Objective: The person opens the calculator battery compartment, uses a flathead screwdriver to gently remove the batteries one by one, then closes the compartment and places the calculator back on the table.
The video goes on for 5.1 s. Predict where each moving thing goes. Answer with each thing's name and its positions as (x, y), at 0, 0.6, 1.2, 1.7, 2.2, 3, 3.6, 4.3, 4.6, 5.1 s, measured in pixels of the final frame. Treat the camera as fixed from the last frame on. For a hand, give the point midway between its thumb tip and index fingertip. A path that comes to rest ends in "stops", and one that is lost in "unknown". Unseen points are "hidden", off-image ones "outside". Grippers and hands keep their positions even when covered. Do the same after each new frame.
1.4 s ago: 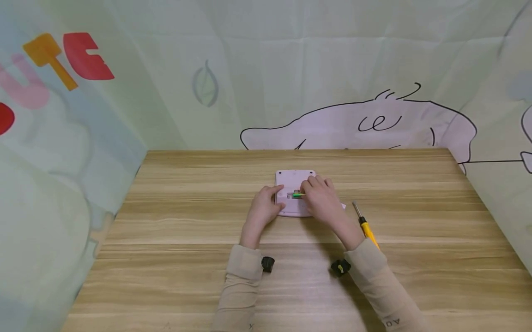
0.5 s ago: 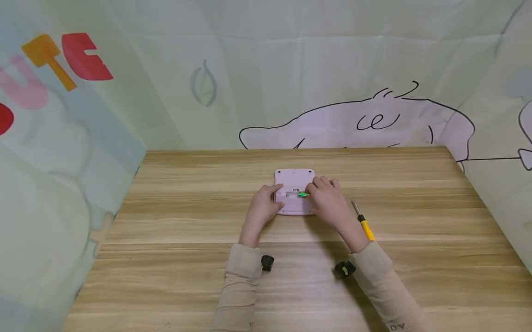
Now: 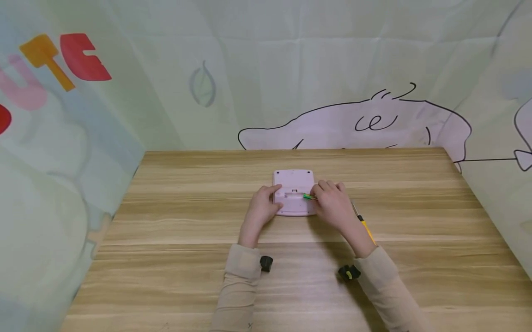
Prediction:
green battery: (309, 196) (319, 200) (326, 206) (330, 211) (330, 215) (333, 219) stops
right hand: (303, 198) (312, 201) (318, 207) (322, 212) (323, 216) (325, 219) (324, 219) (322, 212) (322, 208) (325, 203)

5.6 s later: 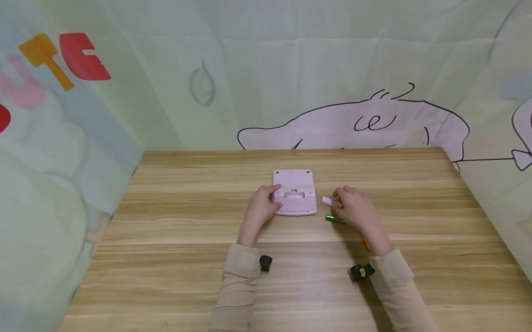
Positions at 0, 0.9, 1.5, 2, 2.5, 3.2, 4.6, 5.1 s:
pink battery cover: (329, 201) (328, 201) (328, 200) (327, 200) (325, 199) (321, 197) (302, 193) (297, 193)
right hand: (322, 202) (319, 200) (320, 200) (320, 200) (319, 199) (314, 196) (297, 191) (292, 191)

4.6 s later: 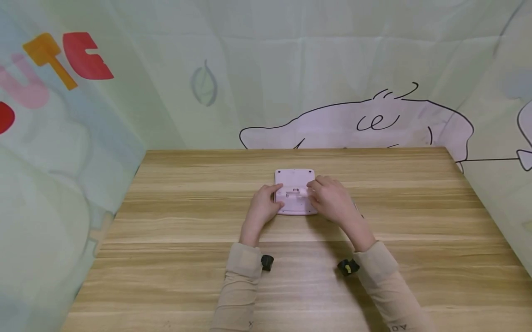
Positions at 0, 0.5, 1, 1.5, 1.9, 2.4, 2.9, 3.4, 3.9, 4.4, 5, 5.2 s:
pink battery cover: (304, 193) (299, 193) (294, 193) stops
right hand: (299, 191) (295, 191) (289, 190) (286, 190) stops

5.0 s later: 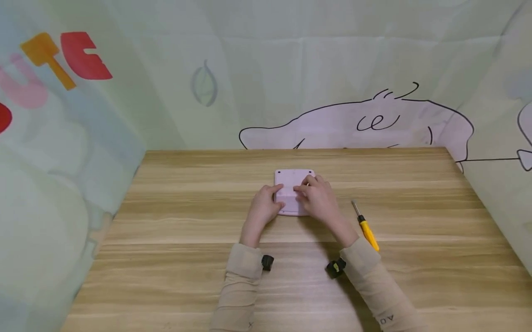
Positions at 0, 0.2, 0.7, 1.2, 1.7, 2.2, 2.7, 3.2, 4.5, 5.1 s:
right hand: (286, 193) (285, 193) (288, 195) (296, 193) (302, 189) (303, 189) (302, 189) (302, 189) (305, 188) (308, 187)

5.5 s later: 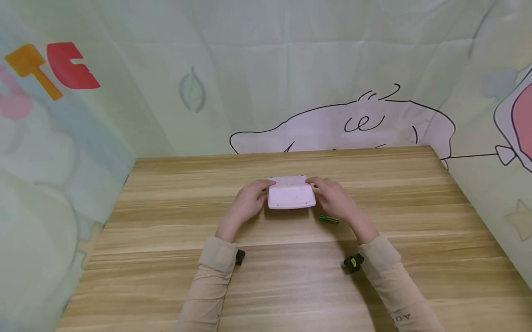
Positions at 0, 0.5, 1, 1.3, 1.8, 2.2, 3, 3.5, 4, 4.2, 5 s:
right hand: (299, 187) (299, 185) (300, 181) (300, 180) (300, 179) (300, 178) (303, 177) (303, 178) (301, 178) stops

